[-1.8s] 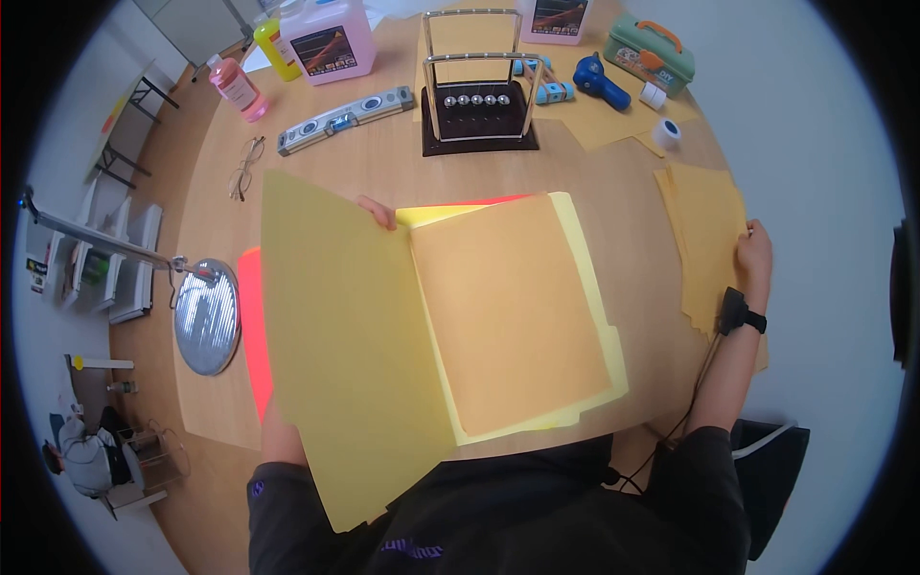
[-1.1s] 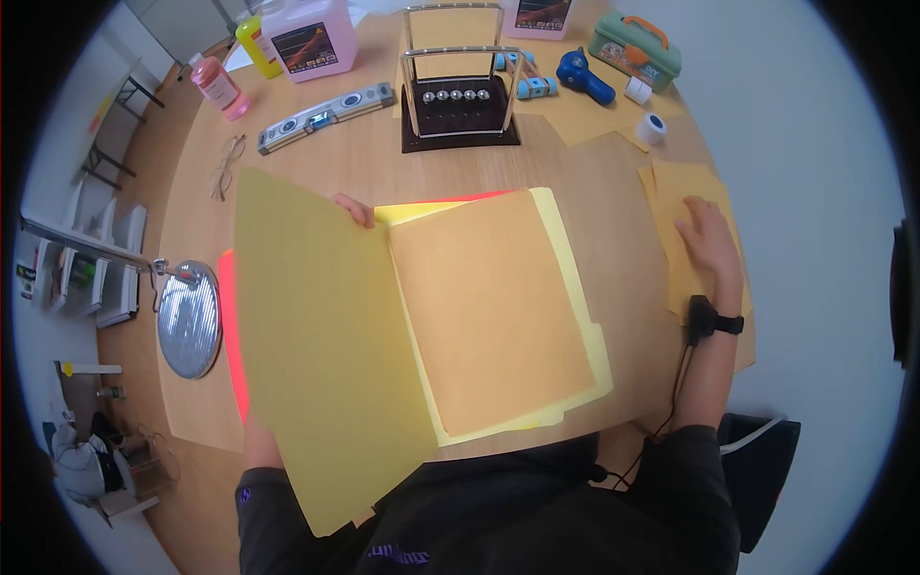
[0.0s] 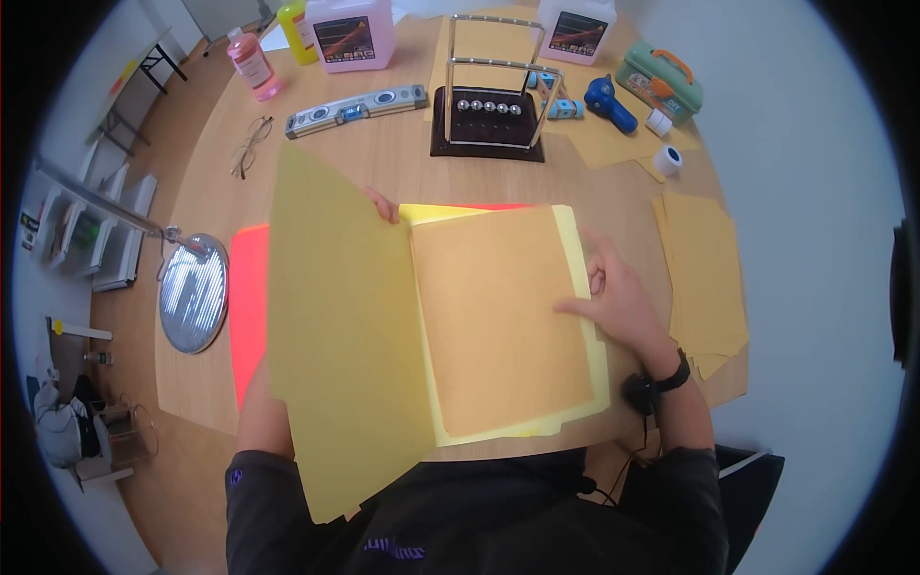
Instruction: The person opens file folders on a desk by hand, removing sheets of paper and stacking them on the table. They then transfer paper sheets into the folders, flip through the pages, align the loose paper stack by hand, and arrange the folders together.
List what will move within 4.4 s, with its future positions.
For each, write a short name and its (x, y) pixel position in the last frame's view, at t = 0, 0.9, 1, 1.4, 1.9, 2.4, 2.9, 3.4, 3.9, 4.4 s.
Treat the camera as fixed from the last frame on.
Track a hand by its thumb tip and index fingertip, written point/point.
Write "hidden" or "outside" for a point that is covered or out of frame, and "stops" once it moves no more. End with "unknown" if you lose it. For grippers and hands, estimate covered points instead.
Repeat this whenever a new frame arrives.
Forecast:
tan paper sheet: (503, 319) (523, 292) (522, 291) (524, 294) (527, 289) (554, 271) (709, 247) (699, 270) (712, 270) (712, 270)
tan paper sheet: hidden hidden hidden hidden hidden (512, 307) (512, 307) (512, 307) (514, 302) (572, 228)
left hand: (358, 215)/(369, 225) (357, 218)/(370, 222) (362, 214)/(371, 223) (360, 219)/(369, 224) (369, 216)/(378, 219) (365, 223)/(373, 224) (355, 227)/(365, 227) (358, 239)/(369, 238) (362, 245)/(375, 246) (368, 244)/(382, 245)
right hand: (564, 302)/(584, 233) (583, 271)/(585, 266) (583, 272)/(584, 268) (582, 274)/(595, 281) (588, 270)/(592, 275) (629, 245)/(627, 238) (742, 223)/(746, 225) (713, 255)/(738, 240) (570, 289)/(581, 259) (627, 247)/(633, 223)

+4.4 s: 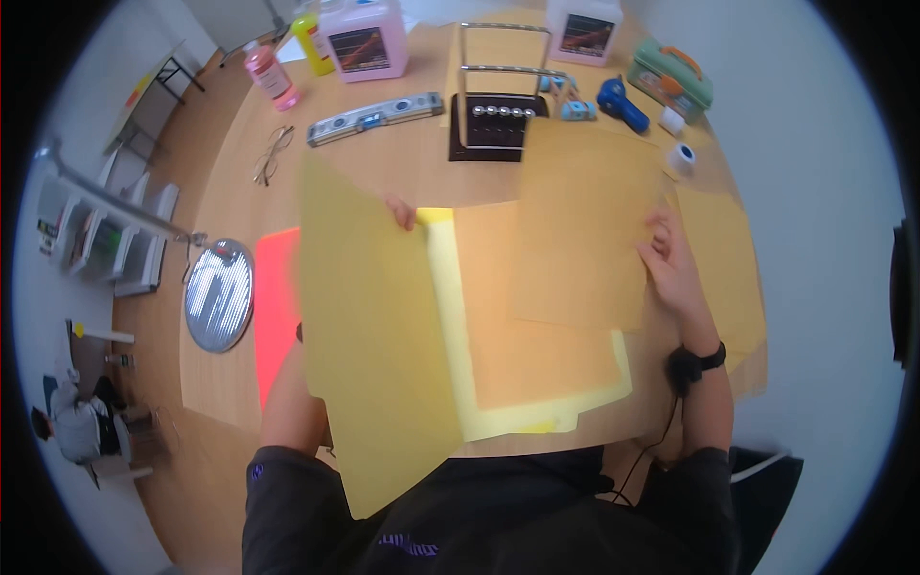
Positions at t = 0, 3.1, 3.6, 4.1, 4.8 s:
tan paper sheet: (517, 338) (719, 266) (716, 264) (713, 259) (721, 265)
tan paper sheet: hidden (537, 301) (537, 301) (537, 301) (570, 265)
right hand: (641, 245)/(646, 221) (731, 242)/(751, 227) (720, 247)/(736, 235) (737, 219)/(740, 209) (620, 270)/(627, 212)

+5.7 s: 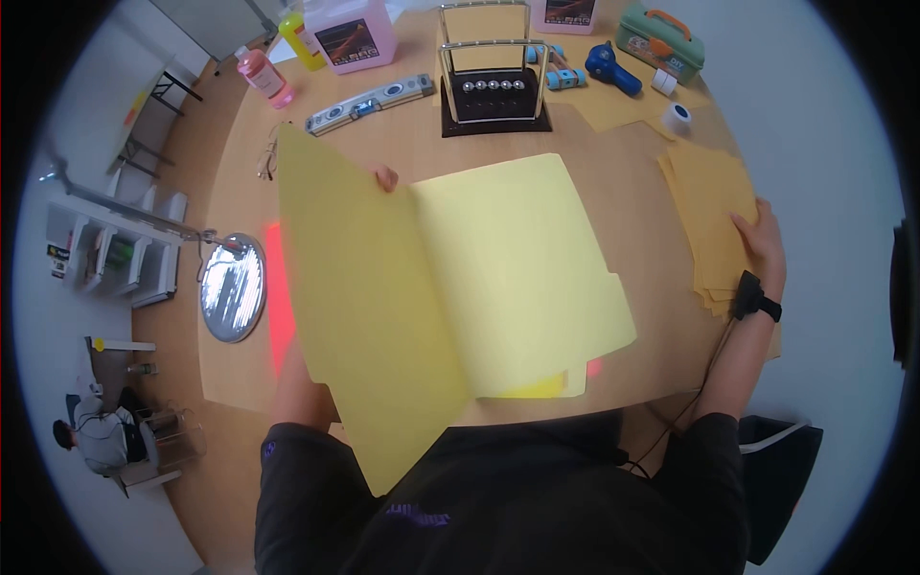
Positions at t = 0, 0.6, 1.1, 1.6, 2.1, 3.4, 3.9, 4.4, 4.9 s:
yellow file folder: (438, 292) (340, 319) (350, 304) (288, 283) stops
yellow file folder: (538, 387) (538, 387) (538, 387) (518, 281) (517, 285) (441, 306) (446, 306) (456, 313) (461, 312)
tan paper sheet: hidden hidden hidden hidden hidden (526, 289) (641, 175) (727, 211) (720, 221)
left hand: (357, 187)/(374, 198) (318, 221)/(296, 219) (356, 216)/(333, 200) (473, 285)/(484, 181) (436, 202)/(446, 175) (359, 211)/(381, 206) (367, 200)/(393, 192) (362, 242)/(387, 237) (373, 210)/(397, 203)
right hand: (734, 213)/(755, 195) (650, 225)/(658, 179) (587, 292)/(571, 243) (593, 259)/(580, 225) (592, 281)/(580, 212) (586, 244)/(590, 229) (713, 176)/(710, 171) (761, 191)/(771, 192) (733, 211)/(754, 192)

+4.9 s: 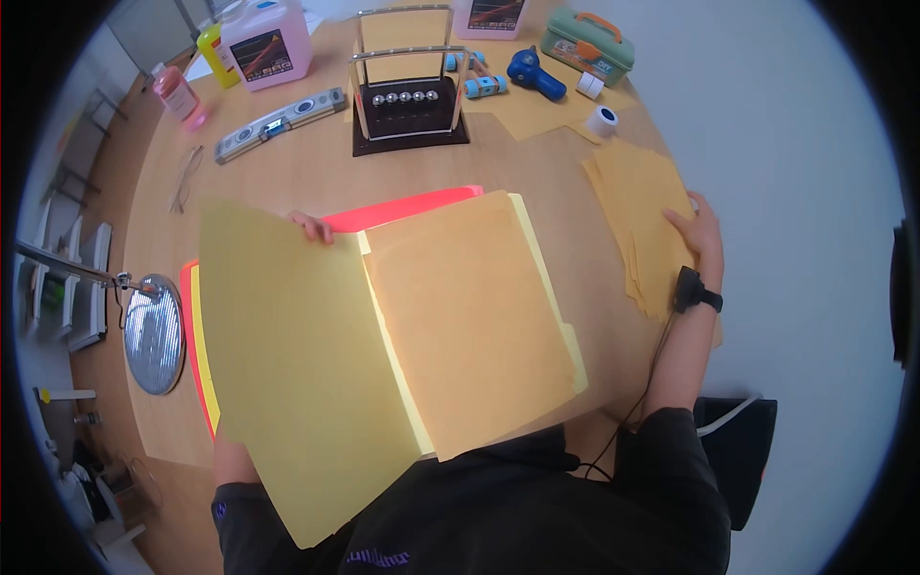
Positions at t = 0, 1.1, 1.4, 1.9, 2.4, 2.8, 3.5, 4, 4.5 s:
tan paper sheet: (469, 319) (467, 327) (470, 308) (483, 267) (616, 207) (625, 226) (641, 223) (649, 218) (649, 218)
tan paper sheet: hidden hidden hidden hidden (471, 304) (471, 304) (471, 304) (471, 307) (486, 245)
left hand: (284, 245)/(309, 234) (300, 243)/(324, 234) (360, 194)/(382, 191) (279, 245)/(304, 237) (327, 212)/(353, 205) (378, 182)/(403, 180) (370, 175)/(394, 174) unknown
right hand: (665, 213)/(685, 191) (524, 277)/(536, 235) (524, 275)/(535, 229) (539, 238)/(539, 232) (659, 175)/(643, 165) (672, 202)/(667, 192) (692, 216)/(694, 193) (520, 301)/(521, 205) (554, 237)/(557, 212)

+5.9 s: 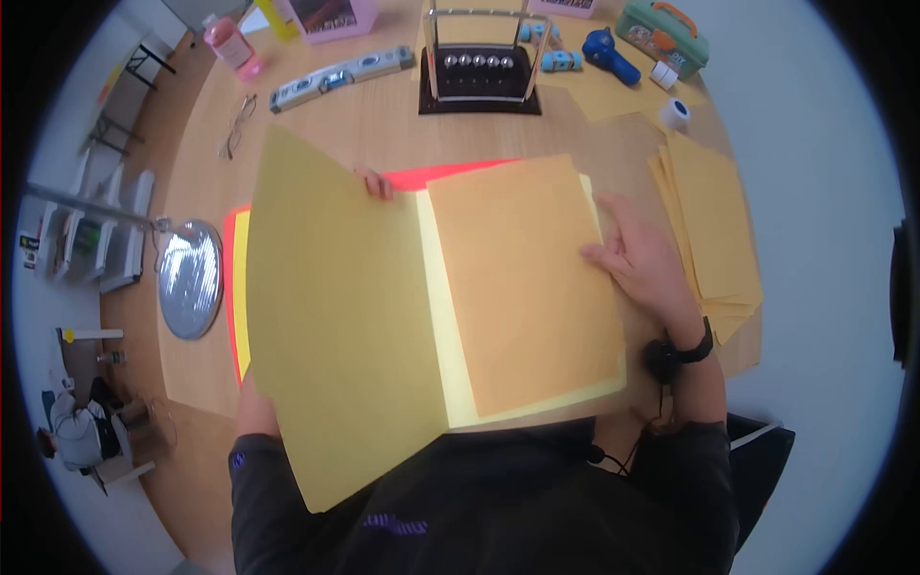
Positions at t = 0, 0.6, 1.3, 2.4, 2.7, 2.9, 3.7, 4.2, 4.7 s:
yellow file folder: (430, 313) (435, 308) (431, 300) (428, 299) (432, 300) (438, 301) (324, 304) (306, 303) (306, 303)
red file folder: (424, 177) (424, 177) (424, 177) (424, 177) (424, 177) (424, 177) (424, 177) (424, 177) (513, 294)
tan paper sheet: (526, 285) (542, 247) (719, 225) (725, 212) hidden hidden hidden hidden hidden
tan paper sheet: hidden (538, 376) (538, 376) (579, 226) (702, 202) (713, 215) stops
left hand: (348, 214)/(368, 215) (343, 197)/(366, 191) (420, 107)/(444, 108) (329, 187)/(362, 178) (328, 187)/(354, 185) (343, 176)/(353, 185) (299, 208)/(264, 199) (381, 232)/(358, 197) (480, 339)/(441, 251)
right hand: (593, 251)/(607, 202) (613, 224)/(617, 209) (758, 223)/(758, 220) (631, 221)/(643, 168) (747, 202)/(760, 175) (740, 208)/(758, 186) (590, 259)/(592, 207) (564, 302)/(556, 224) (583, 296)/(572, 223)

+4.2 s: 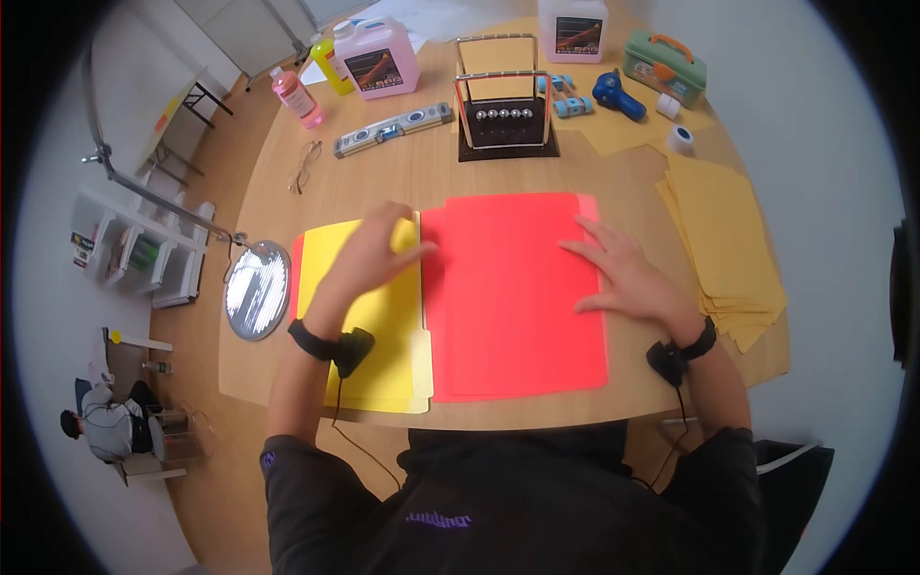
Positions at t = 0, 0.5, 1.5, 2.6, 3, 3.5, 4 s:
red file folder: (515, 296) (527, 294) (529, 295) (540, 304) (533, 303) (479, 308) (477, 318)
left hand: (427, 251)/(409, 224) (504, 337)/(474, 267) (461, 319)/(441, 258) (504, 272)/(505, 210) (484, 227)/(482, 197) (445, 211)/(451, 212) (425, 218)/(437, 219)
right hand: (579, 310)/(568, 243) (596, 304)/(582, 241) (598, 303)/(584, 241) (603, 283)/(594, 223) (606, 270)/(598, 225) (610, 261)/(613, 225) (597, 273)/(590, 263)

